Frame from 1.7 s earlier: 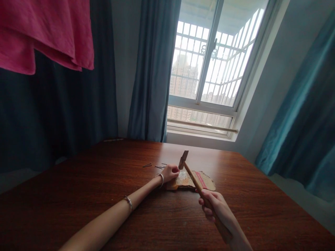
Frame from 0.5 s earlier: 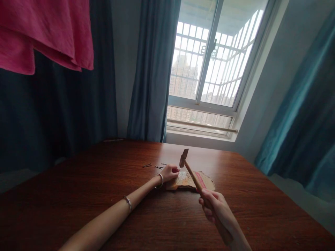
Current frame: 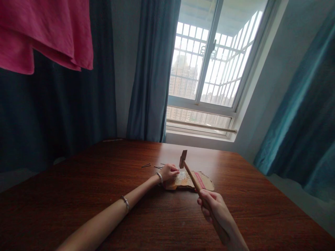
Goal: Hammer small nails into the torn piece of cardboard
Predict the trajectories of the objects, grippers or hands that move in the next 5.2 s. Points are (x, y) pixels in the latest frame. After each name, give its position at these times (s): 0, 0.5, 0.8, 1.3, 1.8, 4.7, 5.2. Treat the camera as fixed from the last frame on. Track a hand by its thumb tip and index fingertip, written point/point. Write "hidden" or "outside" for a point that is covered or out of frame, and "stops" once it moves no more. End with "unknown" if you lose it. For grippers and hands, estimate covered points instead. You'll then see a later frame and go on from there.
wooden-handled hammer: (196, 185) (193, 186) (193, 186) (194, 187) (217, 190) (226, 196) (226, 196)
left hand: (179, 172)/(177, 177) (179, 173)/(175, 178) (179, 173)/(175, 178) (179, 173)/(176, 178) (179, 173)/(177, 177) (147, 166)/(148, 166) (148, 167)/(147, 168)
right hand: (202, 190)/(200, 199) (199, 190)/(199, 199) (199, 190)/(198, 200) (199, 191)/(199, 201) (217, 198)/(216, 196) unknown

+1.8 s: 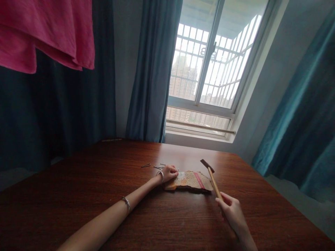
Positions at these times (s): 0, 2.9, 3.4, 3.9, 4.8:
wooden-handled hammer: (217, 190) (225, 196) stops
small metal nail: (146, 166) (149, 166) (150, 165) (168, 158) (182, 165)
left hand: (178, 174)/(176, 177) (147, 166)/(147, 166) (148, 166)/(147, 168) (167, 159)/(166, 160) (180, 163)/(181, 163)

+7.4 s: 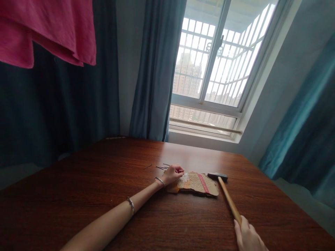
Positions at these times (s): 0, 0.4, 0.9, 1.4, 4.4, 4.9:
wooden-handled hammer: (230, 202) (232, 193) (205, 190) (202, 191) hidden hidden
left hand: (184, 173)/(184, 174) (184, 174)/(183, 174) (184, 174)/(183, 174) (183, 175)/(183, 175) (182, 175)/(182, 176) (184, 178)/(185, 165)
right hand: (237, 222)/(237, 219) (237, 214)/(240, 208) (218, 214)/(212, 204) (214, 214)/(209, 204) unknown

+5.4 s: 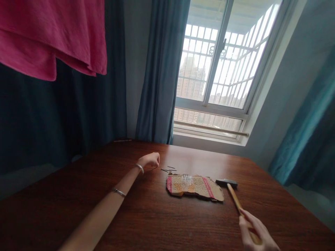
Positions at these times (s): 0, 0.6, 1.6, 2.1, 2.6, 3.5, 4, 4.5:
small metal nail: (155, 170) (156, 169) (188, 166) (193, 172) (192, 173) stops
left hand: (158, 167)/(159, 166) (153, 170)/(153, 169) (188, 168)/(188, 168) (181, 189)/(186, 167) (180, 194)/(187, 170) (182, 188)/(186, 172) (190, 175)/(190, 170) (191, 174)/(191, 173)

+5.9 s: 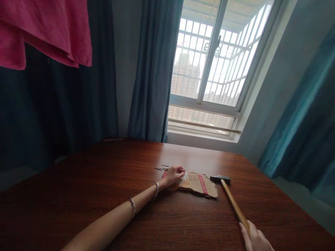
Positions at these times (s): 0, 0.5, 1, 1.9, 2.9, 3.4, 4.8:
wooden-handled hammer: hidden (228, 192) (203, 190) (201, 190) (201, 190) (202, 190) hidden

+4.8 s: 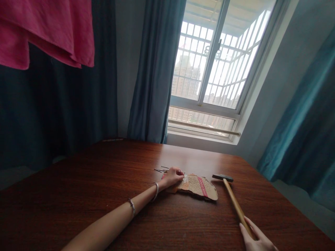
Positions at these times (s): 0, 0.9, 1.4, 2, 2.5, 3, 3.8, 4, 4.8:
small metal nail: hidden (165, 167) (165, 167) hidden hidden (166, 162) (182, 160) (187, 164) (187, 174)
left hand: (184, 177)/(183, 177) (184, 177)/(183, 177) (181, 166)/(182, 164) (168, 165)/(168, 165) (166, 167)/(167, 168) (163, 167)/(165, 165) (181, 161)/(177, 156) (187, 165)/(182, 160) (184, 171)/(186, 166)

